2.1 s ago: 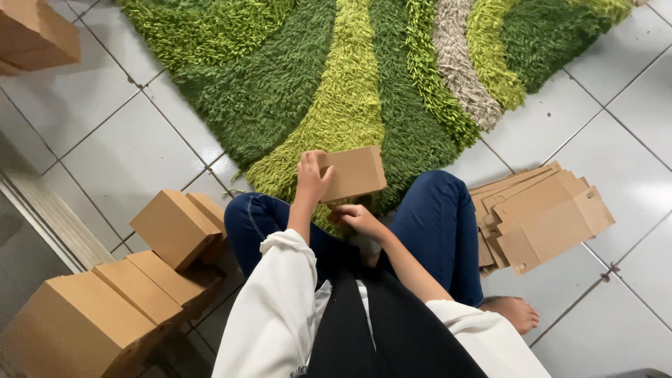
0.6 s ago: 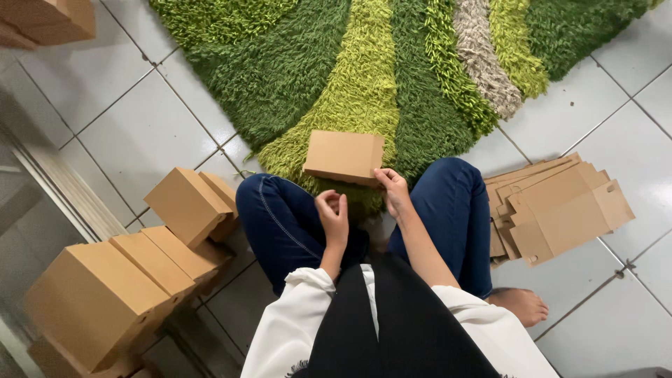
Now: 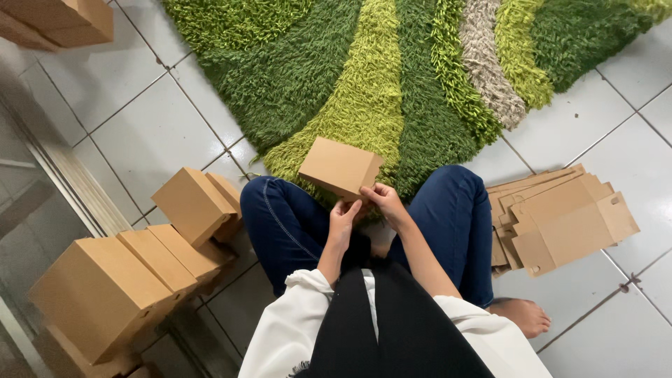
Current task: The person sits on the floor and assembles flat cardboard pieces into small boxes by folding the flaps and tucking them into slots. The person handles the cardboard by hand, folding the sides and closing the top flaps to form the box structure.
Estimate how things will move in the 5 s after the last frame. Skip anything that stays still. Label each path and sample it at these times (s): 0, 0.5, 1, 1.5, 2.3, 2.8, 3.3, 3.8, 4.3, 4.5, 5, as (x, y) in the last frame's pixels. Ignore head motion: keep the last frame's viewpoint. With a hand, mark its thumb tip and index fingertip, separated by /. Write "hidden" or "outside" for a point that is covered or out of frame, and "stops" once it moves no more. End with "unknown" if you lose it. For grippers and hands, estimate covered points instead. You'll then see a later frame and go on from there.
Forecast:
left hand: (364, 199)/(359, 195) (359, 194)/(355, 192) (344, 201)/(340, 197) (358, 190)/(355, 187) (363, 190)/(362, 189) (362, 190)/(362, 188) (361, 190)/(360, 190) (357, 192)/(349, 186) (314, 188)/(306, 192) (304, 193)/(291, 176) (320, 181)/(305, 169)
right hand: (359, 189)/(365, 197) (363, 194)/(357, 185) (359, 193)/(355, 191) (371, 186)/(369, 184) (371, 187)/(372, 183) (374, 188)/(371, 187) (366, 195)/(365, 188) (368, 193)/(369, 189) (368, 190)/(367, 190) (371, 188)/(371, 187) (376, 186)/(375, 184)

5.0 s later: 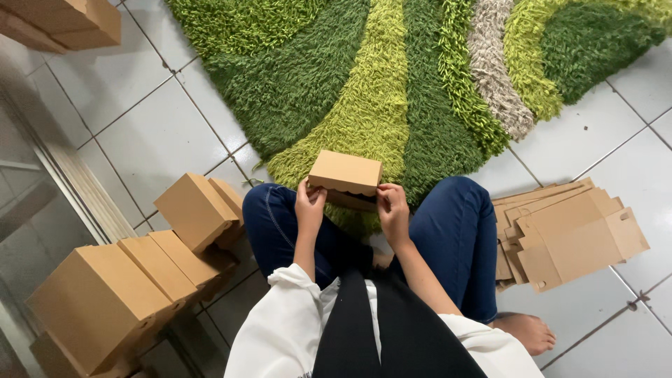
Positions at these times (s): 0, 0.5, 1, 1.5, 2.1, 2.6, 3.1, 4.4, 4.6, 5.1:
small brown cardboard box: (344, 177) (355, 172) (358, 170) (359, 173) (359, 172) (369, 163) stops
left hand: (323, 190)/(309, 177) (323, 195)/(322, 181) (329, 180)/(319, 181) (333, 189)/(323, 183) (332, 189)/(324, 183) (342, 179)/(336, 174) (334, 176)/(335, 176) (341, 186)/(340, 179) (345, 184)/(340, 178) (345, 182)/(338, 172)
right hand: (380, 196)/(379, 194) (392, 190)/(392, 186) (388, 183)/(399, 176) (388, 188)/(400, 180) (386, 188)/(397, 179) (397, 180)/(406, 175) (397, 181)/(406, 175) (388, 185)/(392, 173) (389, 183)/(393, 172) (390, 187)/(401, 167)

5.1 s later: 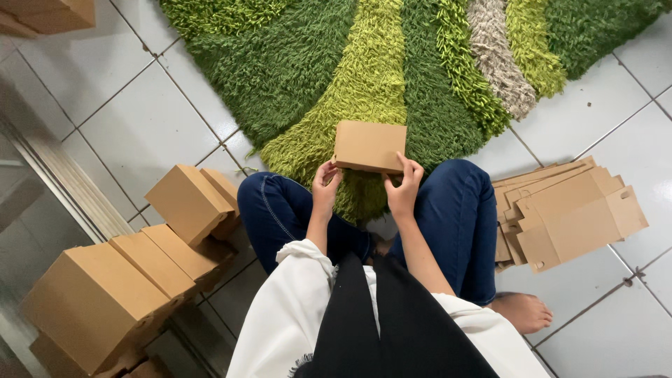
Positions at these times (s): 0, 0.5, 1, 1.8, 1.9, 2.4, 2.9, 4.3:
left hand: (341, 170)/(333, 160) (333, 172)/(317, 161) (328, 159)/(322, 152) (326, 164)/(326, 161) (325, 164)/(325, 162) (331, 175)/(330, 174) (331, 179)/(329, 177) (331, 174)/(329, 169)
right hand: (387, 175)/(399, 154) (400, 170)/(409, 156) (402, 169)/(401, 163) (397, 169)/(402, 160) (396, 170)/(404, 159) (403, 167)/(407, 160) (395, 180)/(401, 160) (379, 179)/(388, 168)

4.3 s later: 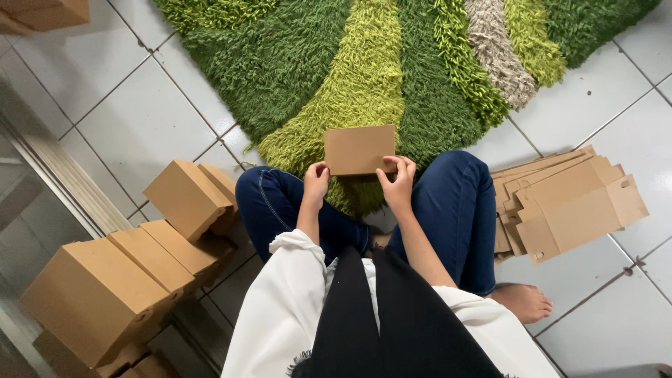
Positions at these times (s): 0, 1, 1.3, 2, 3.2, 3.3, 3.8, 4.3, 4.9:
right hand: (376, 171)/(385, 160) (399, 164)/(400, 153) (397, 164)/(396, 154) (396, 160)/(394, 157) (393, 161)/(397, 139) (392, 161)/(392, 137) (394, 165)/(397, 143) (394, 158)/(393, 147) (398, 161)/(394, 159)

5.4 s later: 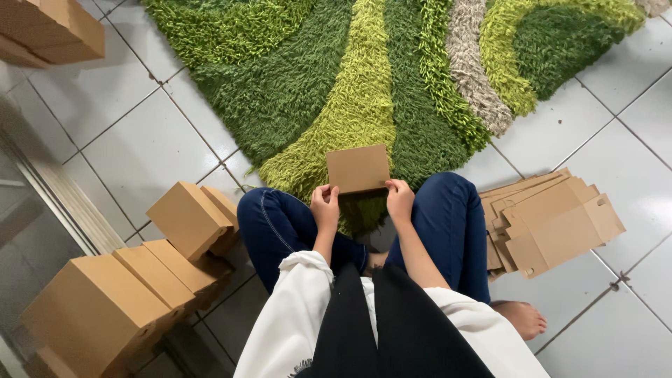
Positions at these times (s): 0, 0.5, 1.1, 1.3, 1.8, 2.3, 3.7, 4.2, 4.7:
small brown cardboard box: (358, 169) (360, 173) (353, 169) (349, 167) (353, 164) (340, 167) (184, 211) (185, 225) (178, 225)
left hand: (336, 188)/(329, 188) (347, 195)/(335, 190) (353, 197)/(328, 182) (355, 193)/(331, 189) (345, 190)/(336, 193) (339, 185)/(328, 192) (182, 241)/(186, 256) (181, 250)/(198, 258) (201, 240)/(211, 243)
right hand: (388, 181)/(387, 181) (391, 173)/(396, 176) (346, 189)/(364, 181) (355, 187)/(366, 177) (370, 178)/(372, 179) (357, 186)/(366, 182) (375, 179)/(364, 184) stops

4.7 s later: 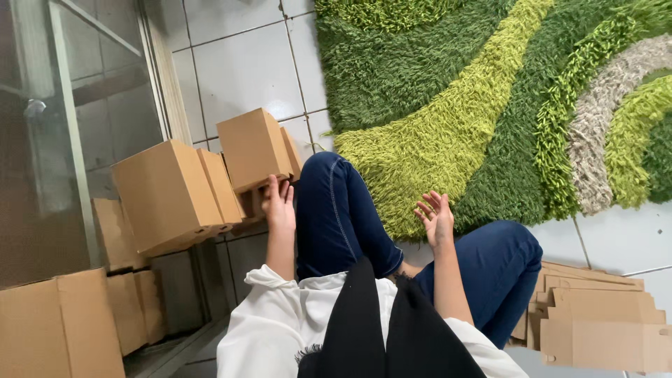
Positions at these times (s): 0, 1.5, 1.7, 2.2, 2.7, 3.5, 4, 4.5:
flat die-cut cardboard blanks: (605, 340) (605, 340) (605, 337) (590, 333) (647, 352) (463, 136) (455, 141) (443, 147)
left hand: (272, 173)/(275, 179) (548, 336)/(561, 345) (540, 333)/(547, 339) (539, 322)/(548, 328) (530, 316)/(546, 321) (379, 178)/(386, 172) (405, 200)/(409, 196) (402, 204)/(405, 194)
right hand: (446, 193)/(432, 193) (582, 362)/(576, 377) (581, 356)/(577, 370) (556, 348)/(565, 354) (593, 358)/(627, 373) (451, 196)/(455, 178) (456, 187)/(479, 176) (439, 192)/(445, 182)

